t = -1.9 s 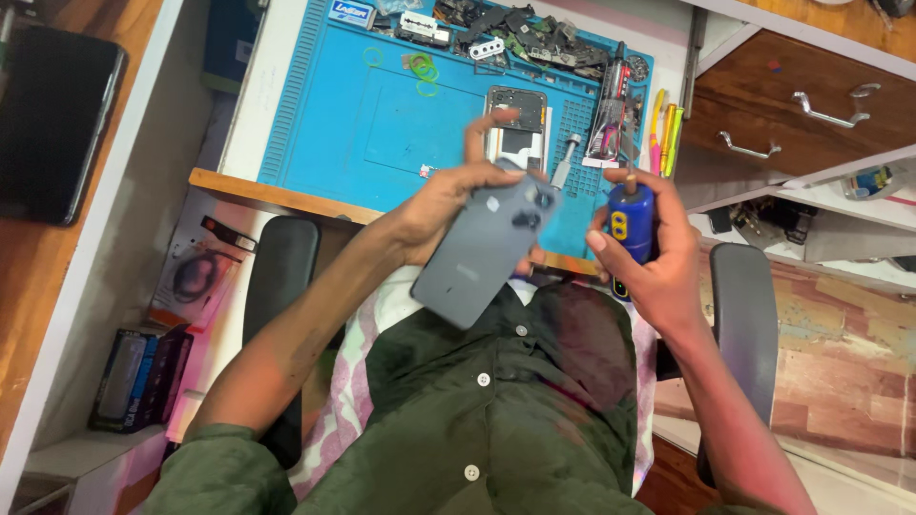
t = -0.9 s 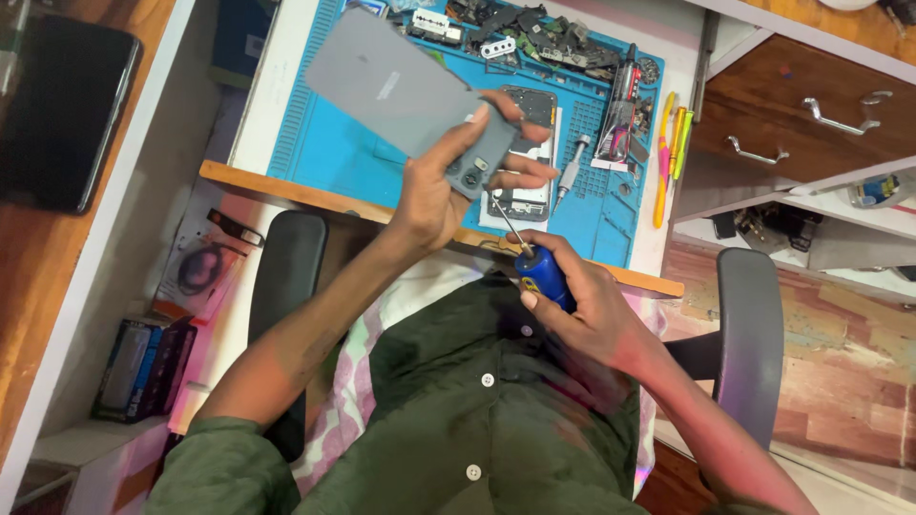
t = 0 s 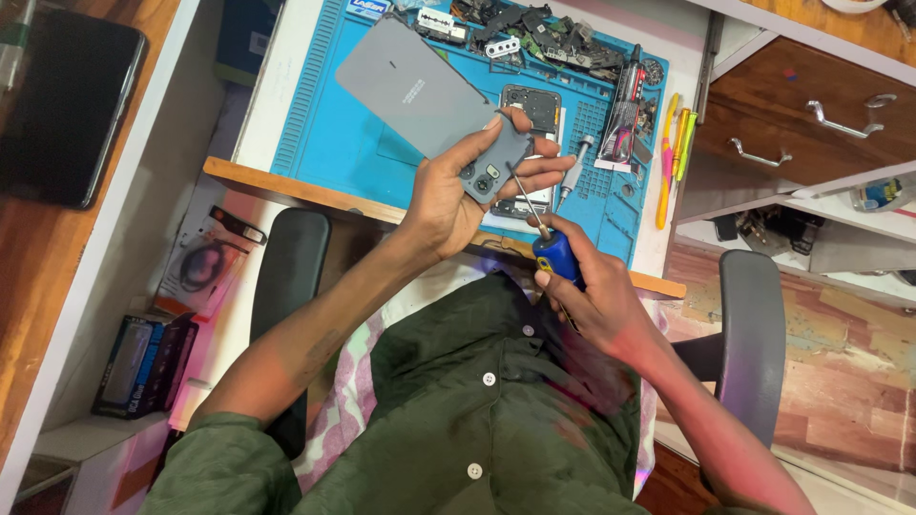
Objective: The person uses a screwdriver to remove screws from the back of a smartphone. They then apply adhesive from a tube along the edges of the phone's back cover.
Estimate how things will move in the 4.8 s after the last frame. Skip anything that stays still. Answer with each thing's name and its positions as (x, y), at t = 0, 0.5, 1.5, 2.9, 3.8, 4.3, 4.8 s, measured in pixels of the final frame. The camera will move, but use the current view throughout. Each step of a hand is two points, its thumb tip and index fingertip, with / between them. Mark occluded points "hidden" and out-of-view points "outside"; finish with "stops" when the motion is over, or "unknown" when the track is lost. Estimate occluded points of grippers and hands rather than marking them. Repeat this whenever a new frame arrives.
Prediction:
blue electric screwdriver tool: (560, 262) (576, 248) (574, 251) (575, 251) (576, 248) stops
left hand: (486, 119)/(521, 128) (493, 124)/(528, 131) (497, 127)/(531, 132) (502, 131)/(540, 132) stops
right hand: (536, 275)/(536, 220) (555, 260)/(556, 205) (551, 263)/(559, 209) (549, 261)/(558, 203) (553, 262)/(560, 204) stops

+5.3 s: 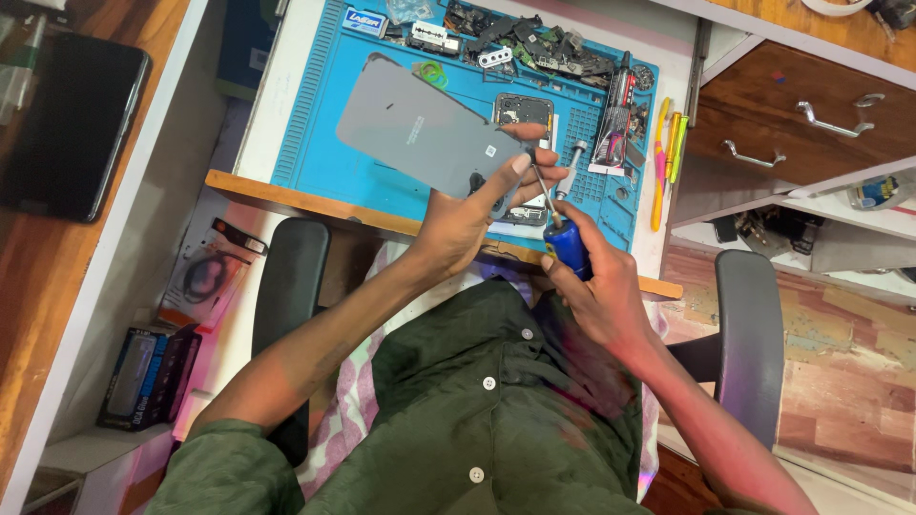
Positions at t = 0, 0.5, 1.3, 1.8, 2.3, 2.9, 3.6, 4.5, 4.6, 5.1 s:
gray phone back cover: (434, 136) (431, 147) (433, 155) (459, 121) (452, 110) (459, 117) (476, 126) (489, 134) (488, 134) (499, 143)
blue electric screwdriver tool: (568, 249) (562, 251) (554, 260) (585, 254) (581, 250) (586, 247) stops
left hand: (522, 160)/(535, 132) (526, 173)/(532, 136) (538, 184)/(530, 144) (509, 155)/(539, 123) (497, 138)/(530, 152) (503, 143)/(541, 164) (519, 162)/(553, 170) (528, 183)/(566, 137) (525, 185)/(565, 140) (533, 192)/(575, 153)
right hand: (546, 259)/(556, 204) (539, 259)/(549, 205) (535, 264)/(543, 212) (567, 269)/(569, 206) (558, 262)/(564, 206) (566, 260)/(569, 199) (568, 259)/(578, 196) stops

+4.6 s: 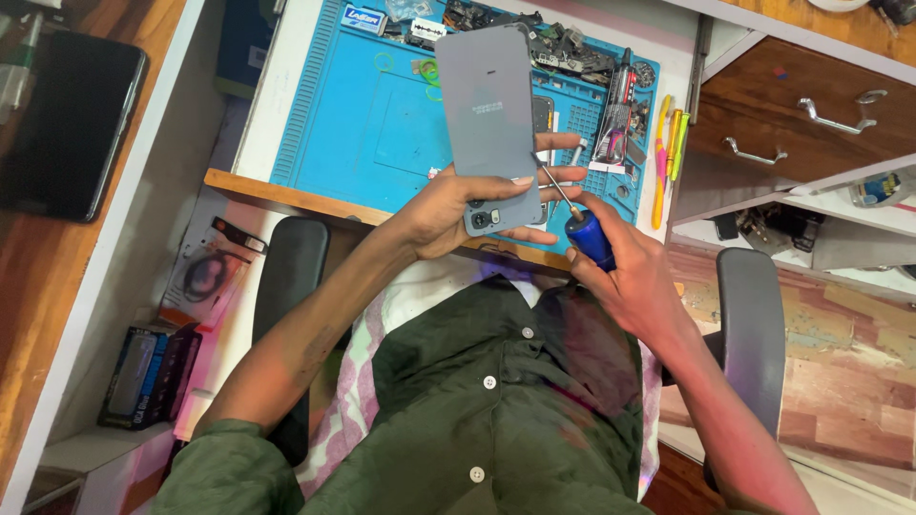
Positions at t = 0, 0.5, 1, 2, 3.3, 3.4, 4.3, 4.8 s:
gray phone back cover: (490, 130) (500, 139) (502, 142) (513, 153) (499, 176) (495, 174) (502, 178) (505, 184)
left hand: (527, 182)/(568, 136) (535, 189)/(577, 149) (536, 193)/(581, 149) (540, 209)/(577, 146) (520, 151)/(559, 125) (515, 144)/(555, 122) (523, 153)/(562, 134) (525, 160)/(562, 139)
right hand: (571, 253)/(583, 195) (569, 253)/(586, 196) (573, 251)/(589, 194) (585, 242)/(600, 185) (568, 265)/(574, 202) (570, 266)/(575, 204) (572, 256)/(577, 197) (569, 253)/(578, 195)

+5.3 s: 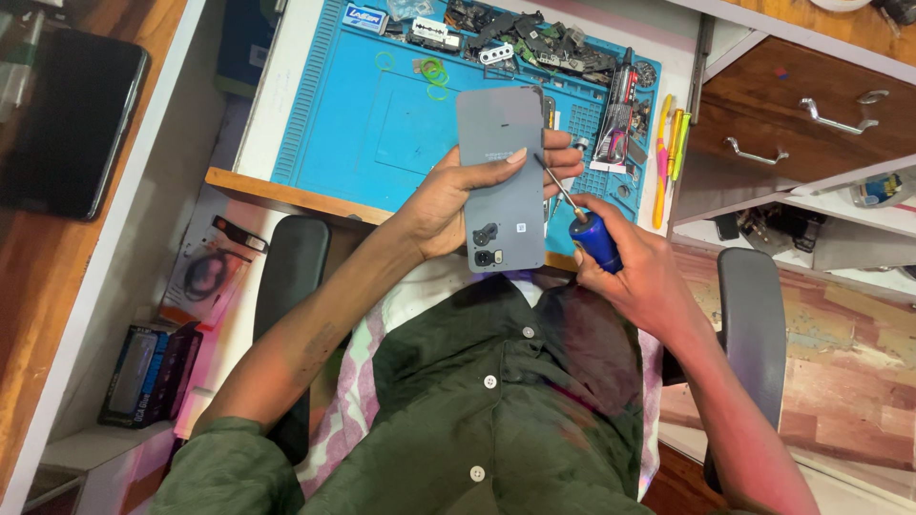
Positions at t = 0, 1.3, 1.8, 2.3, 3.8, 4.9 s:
gray phone back cover: (510, 186) (516, 191) (517, 191) (521, 198) (511, 205) (516, 210)
left hand: (523, 153)/(559, 135) (528, 164)/(566, 136) (537, 172)/(575, 142) (541, 178)/(576, 137) (529, 153)/(568, 135) (533, 160)/(568, 137)
right hand: (574, 258)/(578, 200) (576, 249)/(584, 192) (578, 247)/(589, 189) (583, 242)/(595, 186) (576, 249)/(586, 190) (587, 239)/(598, 179)

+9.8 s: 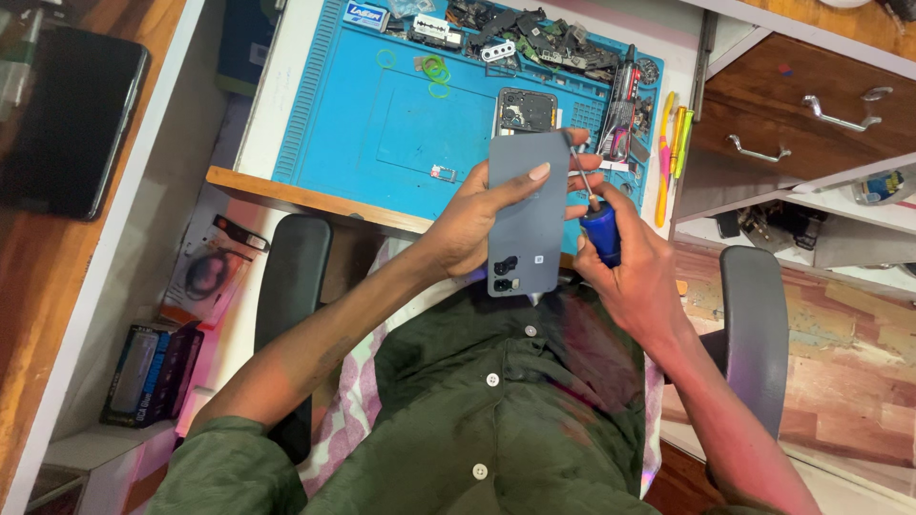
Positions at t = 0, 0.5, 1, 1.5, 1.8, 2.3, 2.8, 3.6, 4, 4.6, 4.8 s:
gray phone back cover: (527, 215) (529, 216) (526, 237) (550, 263) (618, 215) (639, 202) (679, 192) (573, 251) (527, 304) (530, 335) (533, 342)
blue electric screwdriver tool: (603, 235) (606, 235) (649, 240) (606, 279) (672, 249) (704, 232) (732, 235) (641, 261) (588, 285) (576, 293) (579, 297)
left hand: (543, 167)/(577, 139) (547, 172)/(577, 135) (568, 239)/(573, 184) (575, 229)/(550, 174) (604, 307)/(616, 237) (593, 306)/(636, 283) (596, 274)/(562, 252) (574, 199)/(575, 157) (542, 170)/(565, 148) (544, 194)/(567, 203) (540, 196)/(564, 207)
right hand: (584, 238)/(601, 182) (589, 237)/(606, 184) (649, 212)/(645, 167) (577, 261)/(614, 223) (657, 217)/(697, 180) (691, 200)/(730, 175) (727, 193)/(776, 169) (605, 239)/(655, 207) (552, 282)/(567, 236) (536, 302)/(550, 222) (541, 307)/(550, 239)

